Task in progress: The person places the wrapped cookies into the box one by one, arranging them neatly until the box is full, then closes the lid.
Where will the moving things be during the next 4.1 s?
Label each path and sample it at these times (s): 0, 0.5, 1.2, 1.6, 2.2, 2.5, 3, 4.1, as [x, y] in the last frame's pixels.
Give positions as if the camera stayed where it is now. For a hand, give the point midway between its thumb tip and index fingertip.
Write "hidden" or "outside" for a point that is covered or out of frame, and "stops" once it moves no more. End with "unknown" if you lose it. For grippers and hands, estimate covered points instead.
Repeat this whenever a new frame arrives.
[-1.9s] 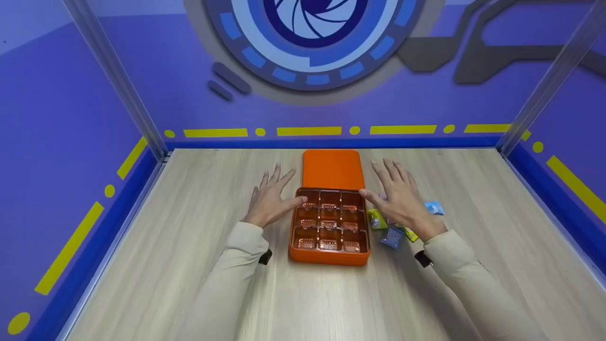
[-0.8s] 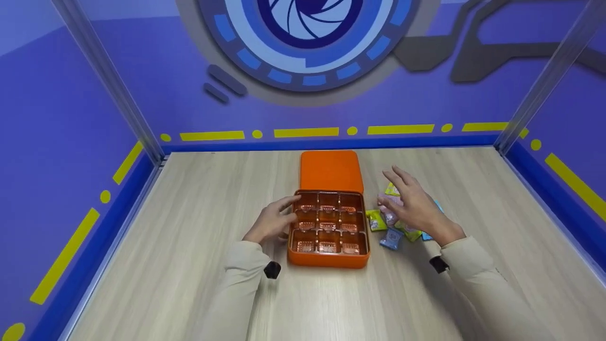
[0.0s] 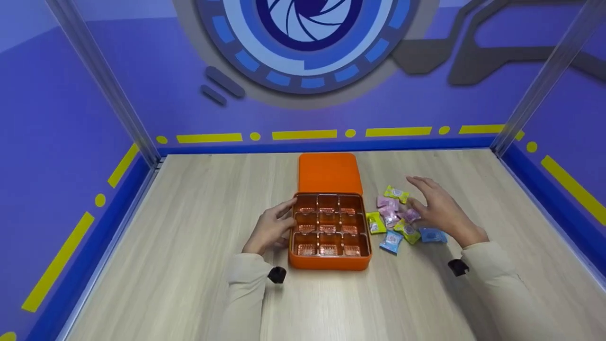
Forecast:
blue wrapped cookie: [432, 209] [432, 209] [432, 209] [425, 210] [425, 209] [426, 209] [427, 205] [403, 203]
right hand: [410, 194] [419, 206] [425, 218] [427, 216] [428, 215] [427, 214] [428, 211] [406, 208]

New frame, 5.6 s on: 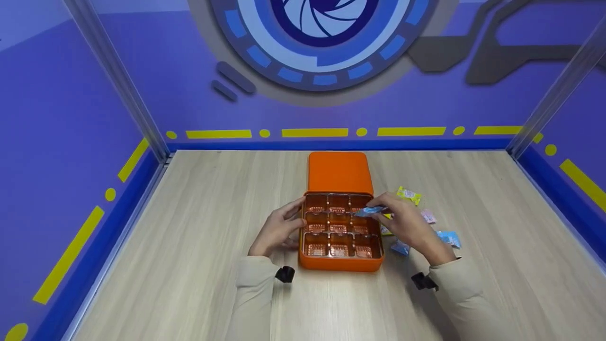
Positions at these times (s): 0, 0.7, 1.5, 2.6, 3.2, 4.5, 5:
blue wrapped cookie: [370, 210] [349, 218] [329, 228] [320, 239] [318, 243] stops
right hand: [373, 216] [353, 223] [334, 232] [321, 244] [322, 247] [327, 242] [340, 230]

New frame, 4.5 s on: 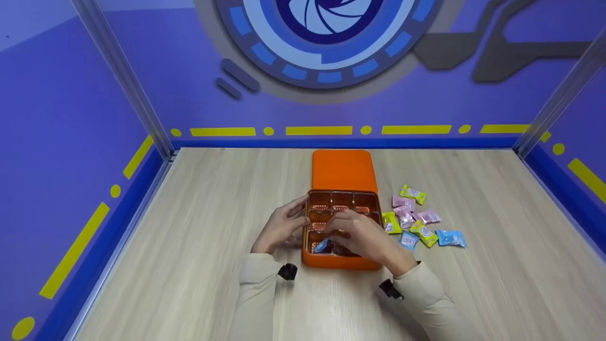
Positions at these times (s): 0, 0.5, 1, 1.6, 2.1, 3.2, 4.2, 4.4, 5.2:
right hand: [330, 240] [343, 228] [361, 214] [375, 205] [392, 196] [414, 198] [418, 205] stops

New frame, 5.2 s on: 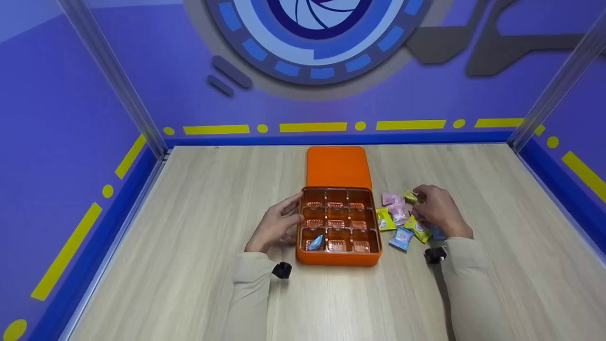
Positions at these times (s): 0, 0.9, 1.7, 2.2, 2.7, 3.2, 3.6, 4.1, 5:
yellow wrapped cookie: [411, 196] [412, 198] [413, 194] [413, 193] [410, 190] [406, 189] [401, 189] [391, 190] [370, 194]
right hand: [416, 201] [415, 203] [418, 201] [416, 199] [416, 196] [410, 193] [405, 194] [397, 197] [377, 200]

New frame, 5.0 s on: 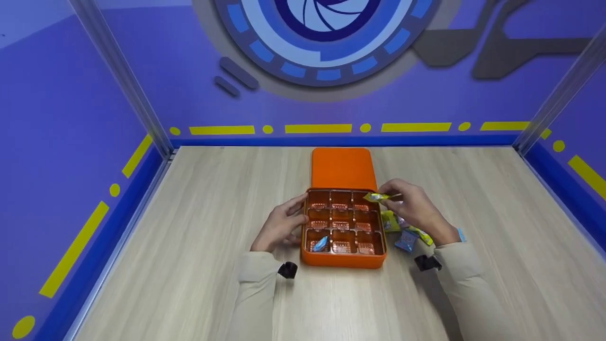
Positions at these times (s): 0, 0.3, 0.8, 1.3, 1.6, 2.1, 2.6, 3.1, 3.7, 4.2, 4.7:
yellow wrapped cookie: [377, 197] [370, 198] [359, 203] [351, 205] [345, 207] [337, 209] [330, 212] [326, 216] [322, 219] stops
right hand: [382, 202] [374, 203] [364, 208] [357, 211] [351, 211] [342, 213] [336, 215] [330, 218] [325, 222] stops

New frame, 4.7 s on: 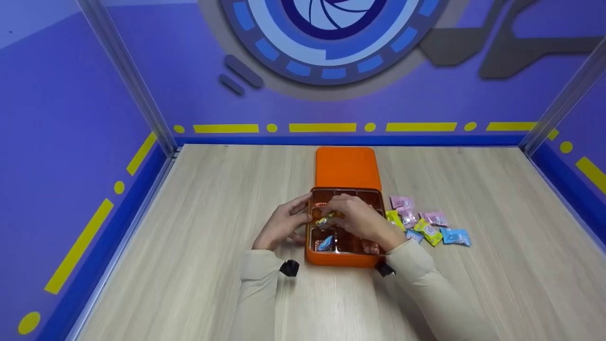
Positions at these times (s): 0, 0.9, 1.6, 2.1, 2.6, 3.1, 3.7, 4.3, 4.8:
right hand: [328, 223] [330, 222] [344, 220] [359, 220] [378, 219] [396, 224] [414, 229] [426, 234] [427, 239]

